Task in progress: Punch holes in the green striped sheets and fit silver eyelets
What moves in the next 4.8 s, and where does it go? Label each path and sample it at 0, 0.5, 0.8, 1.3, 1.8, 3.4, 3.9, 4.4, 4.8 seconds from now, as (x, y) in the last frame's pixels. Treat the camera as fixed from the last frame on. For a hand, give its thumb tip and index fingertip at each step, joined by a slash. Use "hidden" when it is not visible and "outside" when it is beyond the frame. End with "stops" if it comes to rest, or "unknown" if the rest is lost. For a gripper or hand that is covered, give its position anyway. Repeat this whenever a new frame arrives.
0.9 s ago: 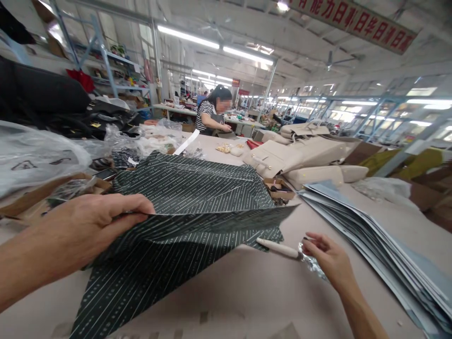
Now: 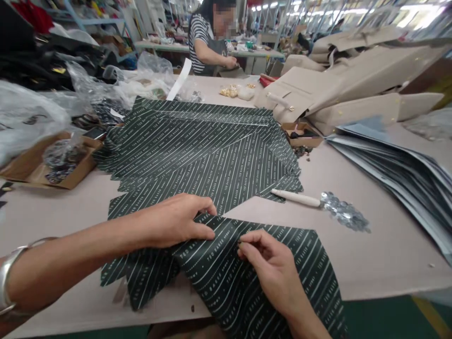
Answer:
green striped sheet with white backing strip: (247, 278) (238, 267) (237, 268) (234, 274) (240, 284) (245, 263) (227, 269) (210, 275) (196, 280)
small dark metal eyelet: (239, 243) (229, 235) (226, 238) (224, 241) (232, 240) hidden hidden hidden hidden
silver washer: hidden hidden hidden hidden hidden hidden (338, 213) (336, 211) (241, 242)
left hand: (211, 232)/(213, 219) (221, 241)/(222, 241) (222, 240)/(221, 244) (217, 242)/(221, 242) (215, 243)/(213, 256) unknown
right hand: (238, 244)/(236, 247) (230, 237)/(228, 240) (229, 239)/(227, 243) (232, 242)/(225, 234) (245, 247)/(232, 245) (289, 257)/(279, 251) (344, 221)/(335, 218) (345, 215)/(341, 221) (246, 238)/(251, 253)

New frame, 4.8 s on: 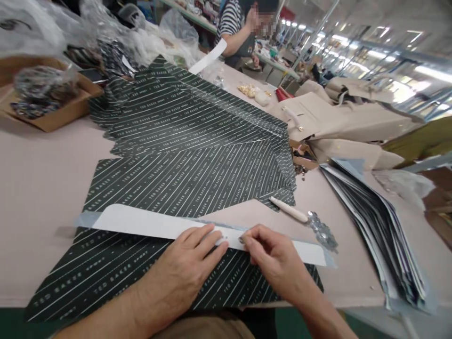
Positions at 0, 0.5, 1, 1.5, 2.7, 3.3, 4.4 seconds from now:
green striped sheet with white backing strip: (191, 268) (181, 267) (185, 267) (187, 267) (183, 267) (186, 268) (177, 264)
white-wrapped hand tool with metal tip: (290, 210) (290, 210) (290, 210) (290, 210) (290, 210) (337, 209) (265, 233)
silver washer: (242, 239) (224, 236) (227, 234) (227, 233) (226, 234) (226, 234) (222, 234)
right hand: (250, 236)/(250, 251) (228, 237)/(227, 246) (226, 232)/(230, 233) (229, 235)/(229, 241) (247, 215)/(246, 212) (343, 207)/(340, 202) (264, 207)/(266, 236)

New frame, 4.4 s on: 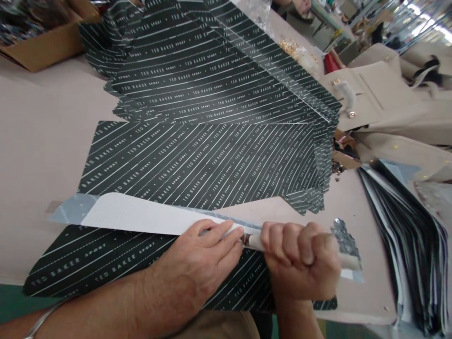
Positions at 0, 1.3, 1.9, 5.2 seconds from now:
green striped sheet with white backing strip: (187, 264) (186, 265) (189, 275) hidden
green striped sheet with white backing strip: (194, 165) (194, 165) (194, 165) (201, 183)
white-wrapped hand tool with metal tip: (300, 250) (296, 249) (312, 193) (324, 215)
silver washer: (242, 237) (241, 239) (251, 242) hidden
left hand: (235, 264)/(243, 246) (230, 261)/(236, 252) (211, 252)/(227, 236) (202, 138)/(206, 142)
right hand: (318, 228)/(307, 262) (278, 221)/(292, 266) (297, 187)/(310, 202) unknown

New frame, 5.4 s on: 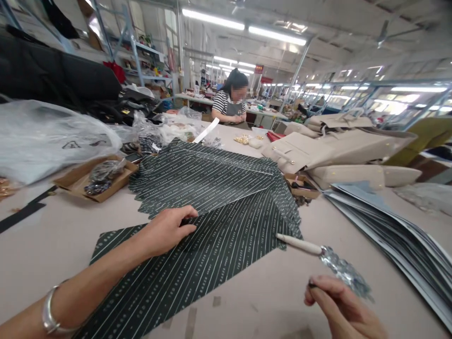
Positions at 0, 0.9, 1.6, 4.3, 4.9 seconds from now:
green striped sheet with white backing strip: (180, 264) outside outside hidden (191, 310)
small dark metal eyelet: (311, 283) (205, 300) (196, 296) hidden hidden
silver washer: hidden hidden hidden (333, 272) (224, 269)
left hand: (193, 226)/(194, 223) (182, 328)/(189, 316) (186, 312)/(195, 304) unknown
right hand: (311, 289)/(310, 289) (205, 304)/(203, 308) (203, 297)/(198, 301) (337, 275)/(331, 284) (229, 275)/(225, 270)

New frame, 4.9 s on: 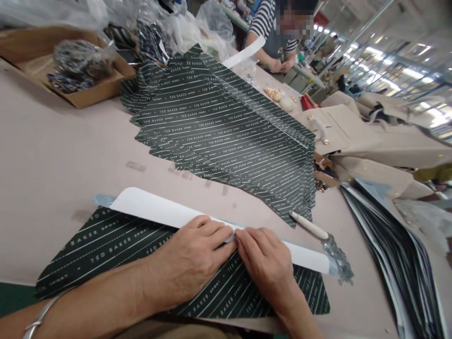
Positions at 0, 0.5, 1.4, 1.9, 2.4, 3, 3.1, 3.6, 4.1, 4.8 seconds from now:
green striped sheet with white backing strip: (194, 264) (195, 264) (181, 258) (187, 266) (186, 265) (184, 264) (185, 264) (182, 261) (180, 263) (189, 262)
white-wrapped hand tool with metal tip: (309, 225) (309, 225) (326, 238) (277, 242) (275, 236) (281, 239) (280, 240) (282, 235) (279, 245) (237, 226)
right hand: (240, 240)/(236, 234) (249, 243)/(238, 235) (370, 237)/(357, 236) (316, 220)/(300, 234) (305, 204)/(285, 227) (316, 221)/(293, 237) (302, 224)/(282, 246) (313, 210)/(296, 228) (287, 220)/(274, 252) (202, 205)/(211, 237)

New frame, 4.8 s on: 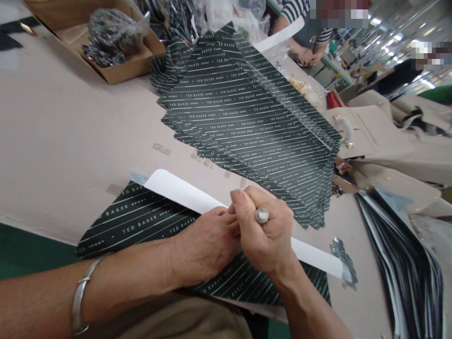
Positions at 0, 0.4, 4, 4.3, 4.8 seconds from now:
white-wrapped hand tool with metal tip: (258, 218) (301, 225) (338, 226) stops
left hand: (237, 234)/(252, 229) (238, 241)/(238, 242) unknown
right hand: (233, 194)/(238, 225) (323, 198)/(307, 229) (333, 187)/(332, 186) unknown

